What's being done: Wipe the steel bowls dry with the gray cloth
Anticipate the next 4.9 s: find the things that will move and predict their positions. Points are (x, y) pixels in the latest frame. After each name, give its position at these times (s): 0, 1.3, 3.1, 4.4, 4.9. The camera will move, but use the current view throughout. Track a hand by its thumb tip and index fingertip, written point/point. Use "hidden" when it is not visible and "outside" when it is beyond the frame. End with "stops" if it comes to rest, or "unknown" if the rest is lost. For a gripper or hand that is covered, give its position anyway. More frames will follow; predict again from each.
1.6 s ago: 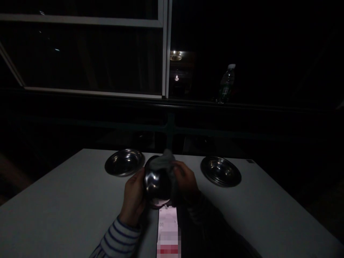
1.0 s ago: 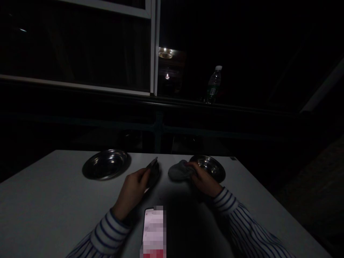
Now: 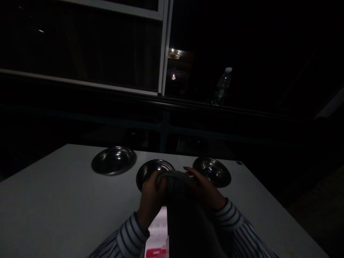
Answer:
gray cloth: (173, 181) hidden (140, 181) hidden hidden
left hand: (166, 177)/(168, 174) (136, 177)/(141, 183) (133, 177)/(138, 178) (138, 180)/(139, 172) (137, 180)/(139, 173)

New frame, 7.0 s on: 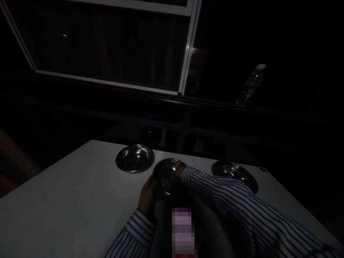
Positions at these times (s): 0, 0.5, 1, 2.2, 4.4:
steel bowl: (170, 177) (170, 174) (170, 175) hidden (200, 168)
stack of steel bowls: (235, 176) (235, 176) (235, 176) (235, 176) (239, 168)
gray cloth: hidden (156, 188) (187, 175) hidden (222, 225)
left hand: (158, 180)/(157, 172) (152, 175)/(160, 175) (156, 179)/(153, 172) unknown

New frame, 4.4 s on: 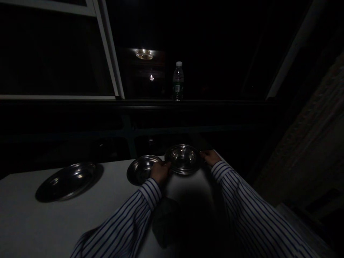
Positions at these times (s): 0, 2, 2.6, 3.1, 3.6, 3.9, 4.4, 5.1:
stack of steel bowls: (183, 159) (148, 171) (175, 165) (181, 164) stops
gray cloth: (166, 222) (166, 222) (166, 222) (166, 222) (166, 217) (169, 207) (173, 214) (173, 214)
smartphone with lit screen: (126, 253) (126, 253) (126, 253) (126, 253) (121, 257) (125, 250) (129, 242) (130, 246)
left hand: (170, 163)/(171, 165) (129, 168)/(134, 175) (161, 161)/(164, 166) unknown
right hand: (200, 154)/(197, 155) (163, 163)/(160, 169) (189, 160)/(186, 163) (196, 159)/(198, 156) (166, 239)/(160, 216) (177, 222)/(166, 212) (139, 251)/(131, 242) (136, 250)/(133, 234)

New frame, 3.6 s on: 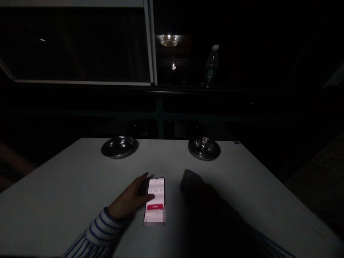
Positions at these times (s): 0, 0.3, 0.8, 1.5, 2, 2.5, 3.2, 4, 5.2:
steel bowl: (120, 146) (120, 146) (120, 146) (120, 146) (120, 146) (120, 146) (118, 147) (112, 147) (161, 154)
smartphone with lit screen: (155, 200) (158, 197) (161, 193) (161, 196) (160, 198) (158, 195) stops
left hand: (153, 194)/(149, 173) (152, 231)/(154, 194) (156, 218)/(155, 193) (154, 219)/(154, 194) (129, 192)/(136, 193) (101, 165)/(105, 166) (110, 160)/(112, 160) (105, 146)/(108, 148) (150, 158)/(150, 155)
right hand: (190, 197)/(185, 181) (199, 189)/(189, 181) (169, 199)/(162, 193) (166, 198)/(163, 189) (169, 183)/(164, 178) (135, 156)/(133, 156) (116, 159)/(117, 159) (114, 150)/(115, 150) unknown

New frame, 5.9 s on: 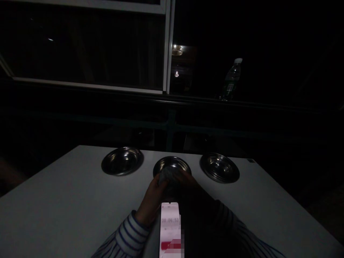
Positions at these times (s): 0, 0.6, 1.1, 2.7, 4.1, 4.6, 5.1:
steel bowl: (172, 170) (171, 170) (172, 176) (170, 172) (168, 175) (167, 176) (167, 178)
gray cloth: (170, 176) (166, 171) (164, 174) (161, 185) (180, 162) (156, 191) (153, 178)
left hand: (171, 178)/(173, 175) (157, 169)/(160, 169) (156, 172)/(159, 172) (152, 172)/(153, 167) (154, 167)/(155, 165) (150, 168)/(153, 168) (149, 171)/(152, 172)
right hand: (175, 186)/(171, 173) (164, 175)/(162, 171) (165, 173)/(161, 171) (163, 192)/(157, 183) (171, 174)/(170, 174) (156, 185)/(152, 178) (153, 179)/(151, 173)

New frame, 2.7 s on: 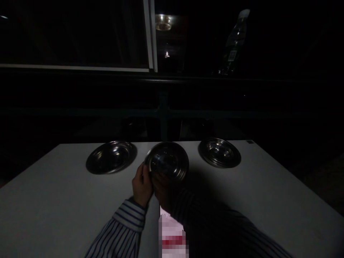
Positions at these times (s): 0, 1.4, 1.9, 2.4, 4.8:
steel bowl: (167, 164) (165, 167) (163, 168) (164, 170) (159, 168)
gray cloth: (157, 179) (177, 151) (152, 186) (147, 172) (165, 170)
left hand: (145, 167)/(146, 161) (146, 161)/(149, 158) (142, 162)/(146, 161) (141, 165)/(147, 166) (138, 167)/(144, 166)
right hand: (160, 185)/(153, 176) (168, 164)/(166, 165) (152, 179)/(146, 172) (148, 173)/(145, 167) (171, 172)/(165, 173)

